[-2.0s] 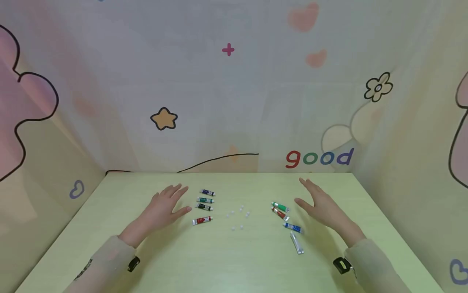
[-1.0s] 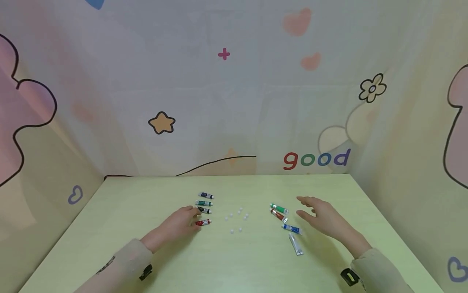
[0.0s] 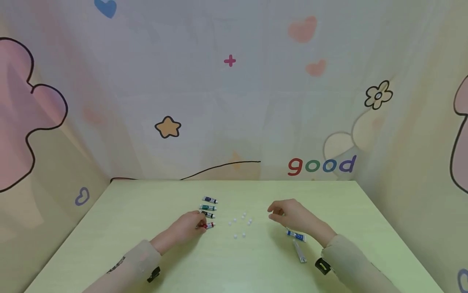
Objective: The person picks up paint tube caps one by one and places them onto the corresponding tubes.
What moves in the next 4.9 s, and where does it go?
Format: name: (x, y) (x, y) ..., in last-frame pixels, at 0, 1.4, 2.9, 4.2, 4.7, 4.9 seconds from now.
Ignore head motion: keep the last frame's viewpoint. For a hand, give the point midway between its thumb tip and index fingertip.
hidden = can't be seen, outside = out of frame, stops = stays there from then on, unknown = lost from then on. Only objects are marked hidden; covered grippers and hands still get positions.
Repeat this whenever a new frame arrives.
red paint tube: (208, 225) (207, 227) (204, 218) (208, 185) (212, 191) (216, 194)
small white cap: (244, 234) (242, 234) (247, 215) (274, 184) (274, 186) (268, 188)
left hand: (211, 223) (209, 225) (207, 216) (211, 186) (214, 192) (218, 195)
right hand: (269, 211) (242, 225) (249, 213) (275, 184) (274, 186) (268, 188)

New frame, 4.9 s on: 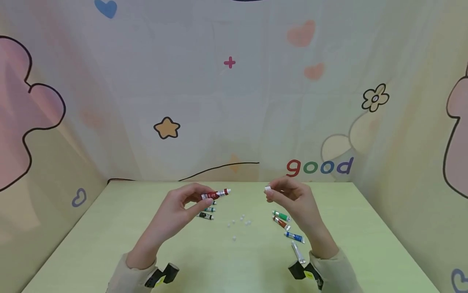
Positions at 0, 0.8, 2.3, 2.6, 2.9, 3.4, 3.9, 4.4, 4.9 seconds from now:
red paint tube: (216, 195) (228, 206) (227, 210) (227, 211) (228, 212) (230, 214) (229, 213) (226, 210) (231, 227)
small white cap: (268, 189) (248, 199) (245, 209) (245, 210) (246, 211) (246, 212) (246, 214) (243, 209) (247, 228)
left hand: (218, 196) (230, 207) (227, 209) (228, 210) (229, 212) (231, 213) (231, 211) (229, 209) (233, 222)
right hand: (268, 188) (250, 197) (246, 207) (246, 209) (247, 209) (249, 211) (251, 216) (252, 209) (250, 226)

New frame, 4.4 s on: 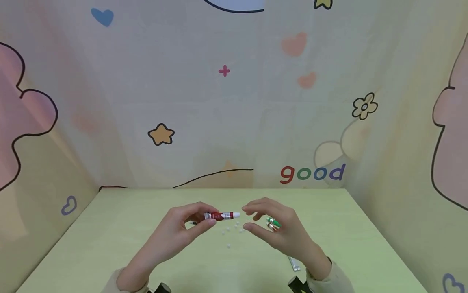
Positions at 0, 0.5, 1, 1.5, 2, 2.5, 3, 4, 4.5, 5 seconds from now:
red paint tube: (219, 216) (225, 233) (225, 236) (226, 234) (220, 231) (220, 231) (225, 232) (224, 233) (227, 235) (230, 235)
small white cap: (237, 215) (240, 233) (241, 236) (241, 234) (238, 230) (237, 231) (242, 232) (241, 234) (243, 235) (245, 232)
left hand: (223, 215) (227, 228) (228, 231) (228, 230) (222, 226) (222, 227) (227, 229) (226, 227) (228, 229) (232, 232)
right hand: (246, 215) (244, 232) (242, 233) (243, 228) (242, 228) (241, 229) (245, 228) (242, 231) (243, 231) (245, 225)

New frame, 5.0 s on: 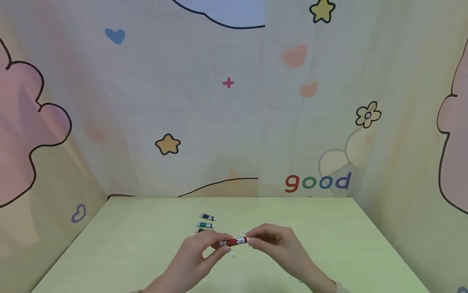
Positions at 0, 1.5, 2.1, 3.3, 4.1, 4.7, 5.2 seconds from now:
red paint tube: (234, 242) (232, 238) (227, 227) (201, 212) (180, 205) (172, 214) (171, 226)
small white cap: (249, 239) (247, 235) (242, 227) (215, 212) (193, 206) (183, 217) (182, 227)
left hand: (236, 239) (235, 235) (227, 224) (200, 207) (177, 201) (171, 209) (169, 222)
right hand: (249, 232) (249, 231) (244, 222) (218, 208) (197, 202) (188, 212) (187, 223)

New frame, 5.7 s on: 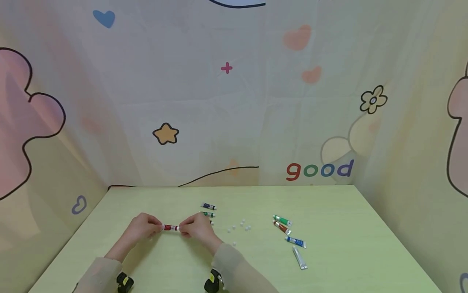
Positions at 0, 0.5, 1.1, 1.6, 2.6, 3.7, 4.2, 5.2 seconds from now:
left hand: (170, 222) (170, 225) (169, 226) (169, 226) (186, 215) (214, 214) (214, 218) (211, 224)
right hand: (185, 223) (186, 225) (186, 226) (186, 226) (228, 205) (258, 209) (254, 216) (251, 222)

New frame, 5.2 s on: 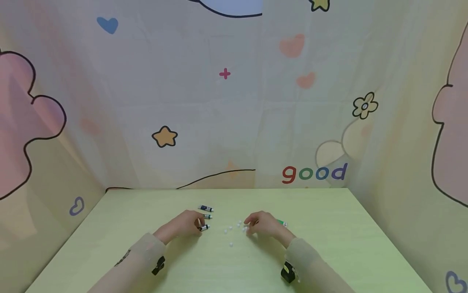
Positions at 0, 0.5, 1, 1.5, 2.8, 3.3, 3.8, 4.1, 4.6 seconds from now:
black paint tube: (203, 228) (202, 228) (202, 228) (202, 227) (202, 210) (206, 187) (206, 174) (206, 175) (212, 180)
small white cap: (247, 229) (246, 229) (246, 229) (246, 229) (251, 217) (255, 194) (262, 177) (262, 174) (259, 180)
left hand: (208, 225) (204, 225) (204, 225) (204, 226) (205, 208) (209, 187) (208, 174) (208, 174) (212, 180)
right hand: (248, 223) (246, 224) (246, 225) (246, 225) (252, 212) (255, 192) (262, 176) (262, 174) (260, 179)

